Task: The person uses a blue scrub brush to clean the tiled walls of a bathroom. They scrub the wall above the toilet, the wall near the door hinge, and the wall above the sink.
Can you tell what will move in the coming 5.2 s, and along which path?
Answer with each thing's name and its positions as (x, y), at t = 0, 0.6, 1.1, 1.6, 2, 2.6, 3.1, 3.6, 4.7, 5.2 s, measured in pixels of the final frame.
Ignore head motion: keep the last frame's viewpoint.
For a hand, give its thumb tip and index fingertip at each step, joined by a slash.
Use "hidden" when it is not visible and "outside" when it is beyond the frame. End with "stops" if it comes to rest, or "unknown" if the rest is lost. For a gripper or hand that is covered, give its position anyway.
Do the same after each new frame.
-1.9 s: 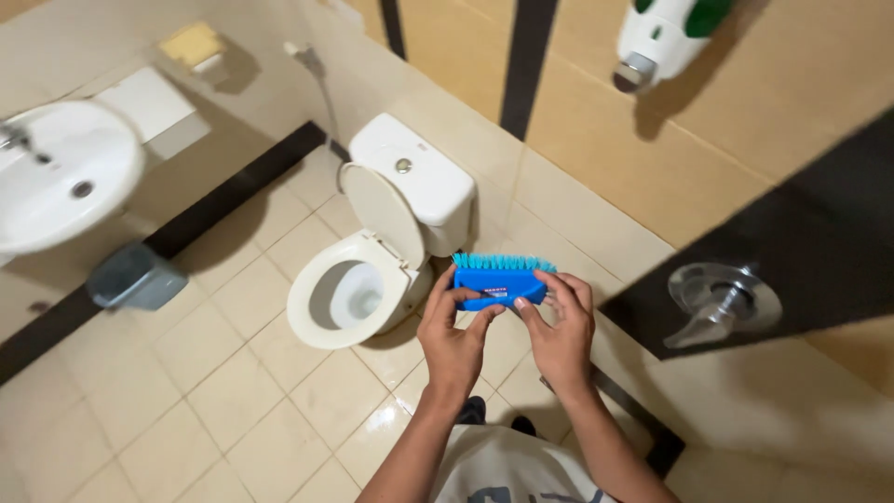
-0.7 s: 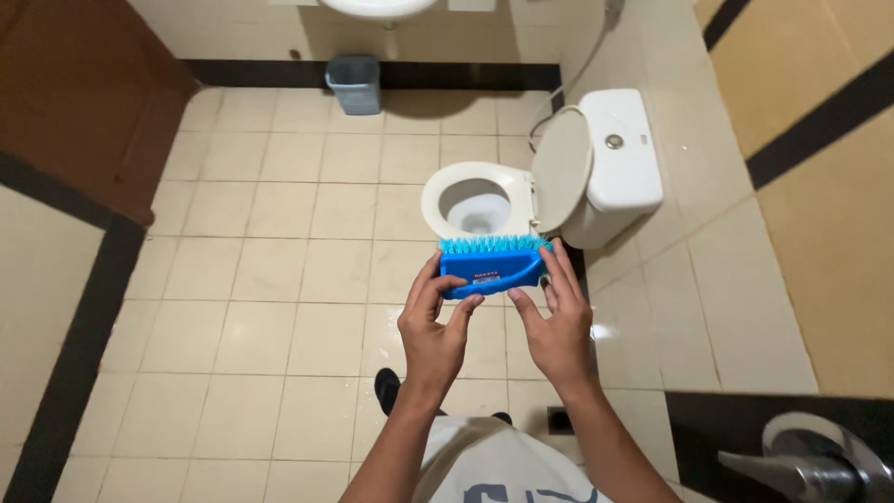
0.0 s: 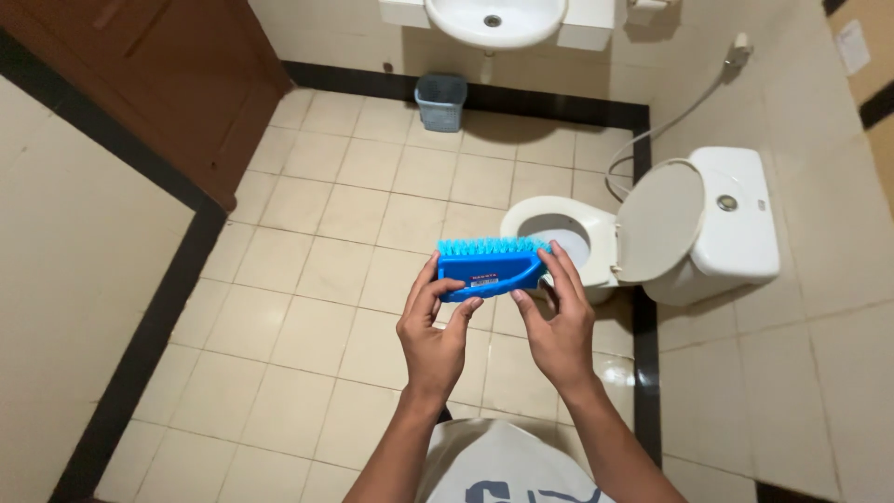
blue scrub brush: (489, 267) (358, 225) (358, 158) (409, 68) (407, 35) outside outside outside outside outside
left hand: (476, 300)/(464, 286) (350, 257)/(334, 247) (352, 190)/(335, 181) (405, 96)/(391, 85) (401, 59)/(388, 48) (320, 0)/outside outside outside outside outside
right hand: (515, 293)/(540, 250) (388, 243)/(405, 195) (387, 174)/(397, 130) (438, 82)/(446, 45) (433, 48)/(441, 15) outside outside outside outside outside

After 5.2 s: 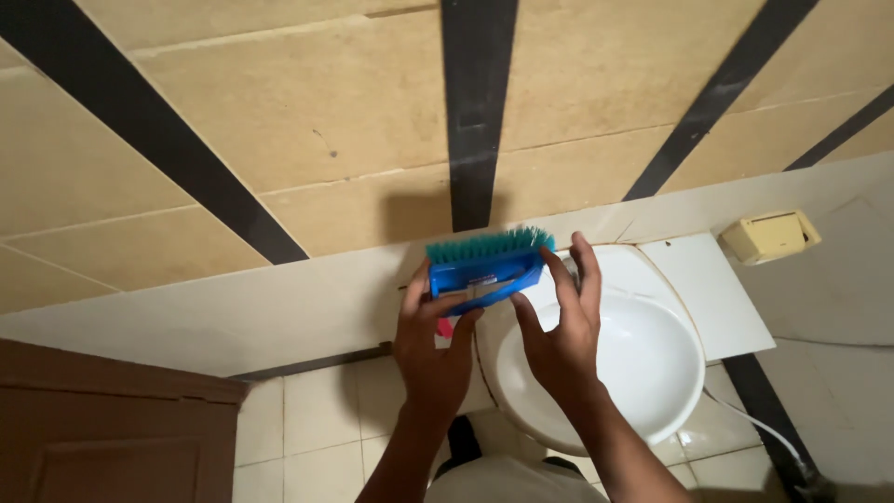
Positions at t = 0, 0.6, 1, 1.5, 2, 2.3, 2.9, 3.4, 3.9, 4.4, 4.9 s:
blue scrub brush: (485, 270) (483, 217) (484, 174) (507, 162) (563, 156) (605, 155) (689, 145) (644, 152) (550, 166) (460, 184) (494, 180)
left hand: (480, 311)/(461, 292) (473, 256)/(458, 238) (477, 207)/(462, 190) (496, 199)/(485, 179) (541, 207)/(570, 157) (587, 198)/(610, 156) (671, 185)/(696, 147) (625, 193)/(646, 154) (536, 205)/(545, 172) (444, 224)/(454, 202) (480, 217)/(491, 187)
right hand: (516, 298)/(544, 248) (508, 243)/(537, 194) (513, 205)/(537, 152) (535, 188)/(557, 143) (589, 185)/(588, 148) (626, 181)/(627, 146) (706, 168)/(716, 133) (668, 173)/(669, 141) (576, 186)/(574, 155) (485, 203)/(480, 174) (523, 201)/(510, 170)

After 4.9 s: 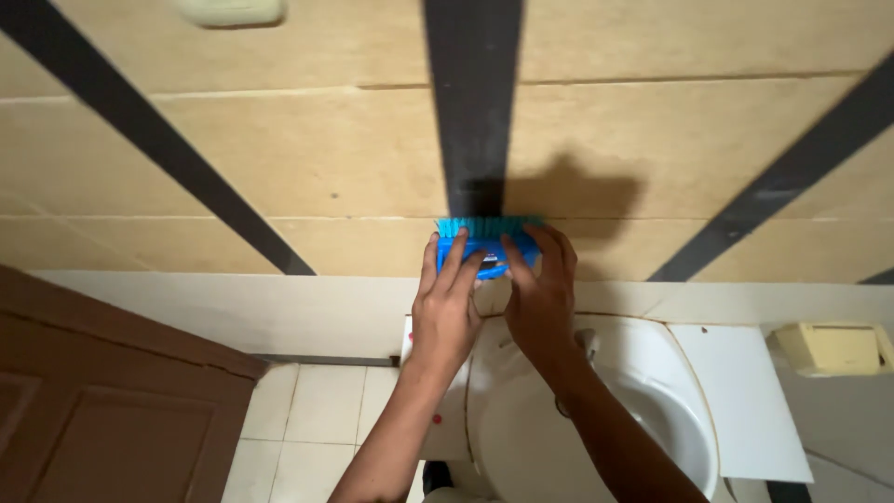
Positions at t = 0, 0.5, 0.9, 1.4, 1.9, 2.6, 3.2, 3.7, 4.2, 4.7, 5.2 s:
blue scrub brush: (487, 246) (595, 248) (643, 256) (627, 277) (629, 277) (663, 248) (744, 249) (721, 250) (631, 248) (508, 247) (484, 248)
left hand: (466, 281)/(481, 254) (567, 294)/(591, 256) (613, 300)/(640, 264) (605, 316)/(624, 294) (607, 314)/(624, 297) (630, 292)/(662, 263) (717, 288)/(743, 273) (704, 285)/(727, 272) (602, 286)/(629, 254) (483, 282)/(495, 250) (465, 281)/(469, 248)
right hand: (517, 272)/(505, 239) (621, 279)/(617, 243) (666, 283)/(666, 249) (644, 304)/(649, 273) (647, 305)/(649, 275) (686, 276)/(683, 246) (777, 285)/(780, 249) (747, 288)/(744, 246) (663, 282)/(649, 246) (542, 273)/(527, 242) (513, 272)/(502, 242)

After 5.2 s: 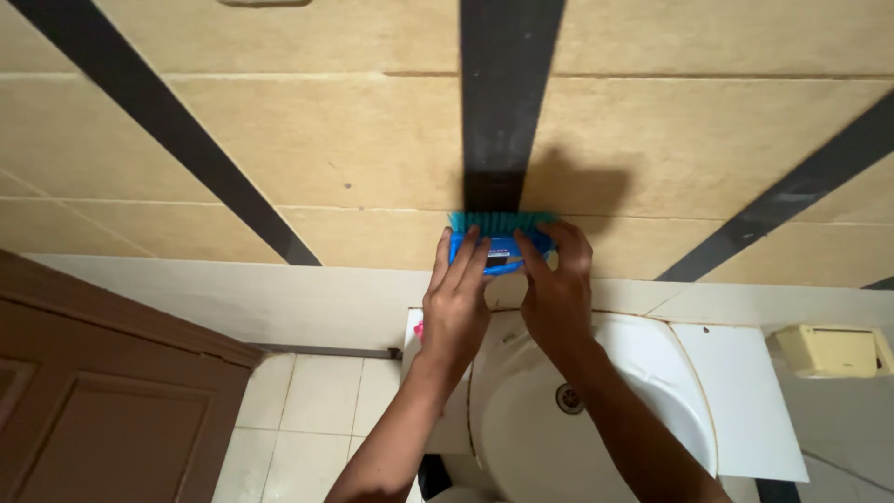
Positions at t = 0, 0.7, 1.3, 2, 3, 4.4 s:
blue scrub brush: (500, 242) (622, 245) (693, 251) (660, 281) (686, 255) (475, 254)
left hand: (480, 275)/(486, 242) (595, 284)/(614, 243) (663, 289)/(687, 249) (639, 315)/(658, 279) (655, 297)/(687, 266) (458, 286)/(465, 271)
right hand: (528, 267)/(519, 237) (648, 274)/(646, 240) (714, 281)/(718, 249) (681, 309)/(681, 277) (711, 282)/(710, 254) (500, 278)/(493, 250)

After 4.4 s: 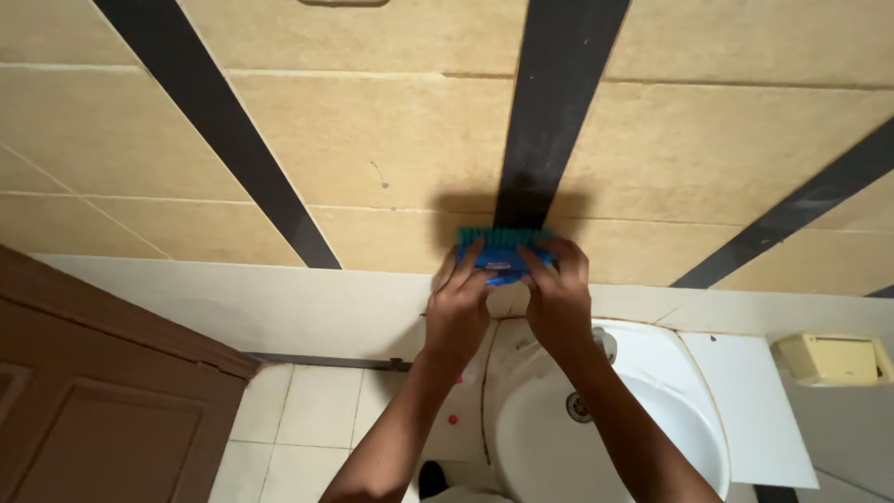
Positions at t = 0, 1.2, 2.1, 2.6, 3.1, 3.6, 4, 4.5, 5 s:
blue scrub brush: (503, 254) (316, 333) (570, 410) outside outside outside outside outside outside
left hand: (486, 286)/(493, 271) (314, 367)/(308, 353) (539, 439)/(547, 429) outside outside outside outside outside outside
right hand: (527, 279)/(523, 250) (346, 355)/(336, 313) (554, 458)/(566, 434) outside outside outside outside outside outside

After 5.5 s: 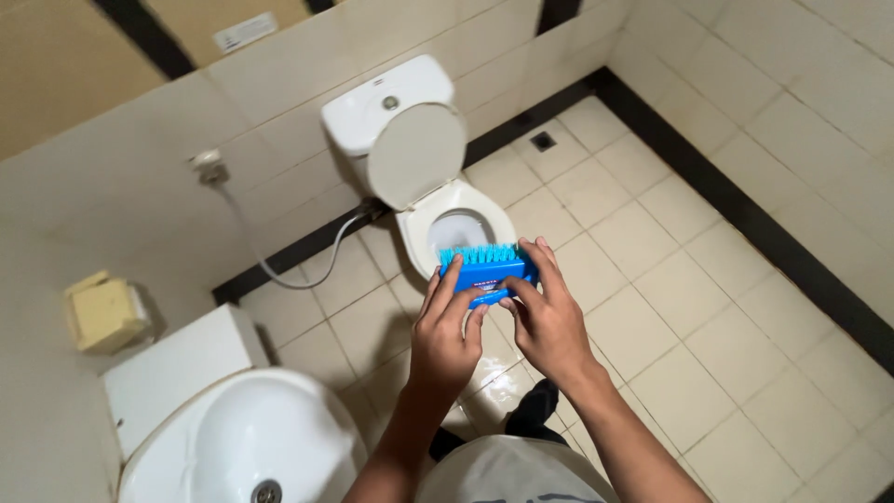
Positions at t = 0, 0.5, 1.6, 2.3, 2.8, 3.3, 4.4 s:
blue scrub brush: (486, 272) (647, 245) (844, 170) (843, 71) outside outside outside
left hand: (480, 305)/(480, 292) (624, 271)/(631, 264) (807, 187)/(820, 176) (794, 88)/(811, 78) (869, 51)/(875, 41) outside outside
right hand: (507, 302)/(505, 284) (657, 278)/(655, 259) (831, 199)/(850, 181) (821, 104)/(886, 54) (880, 65)/(891, 57) outside outside

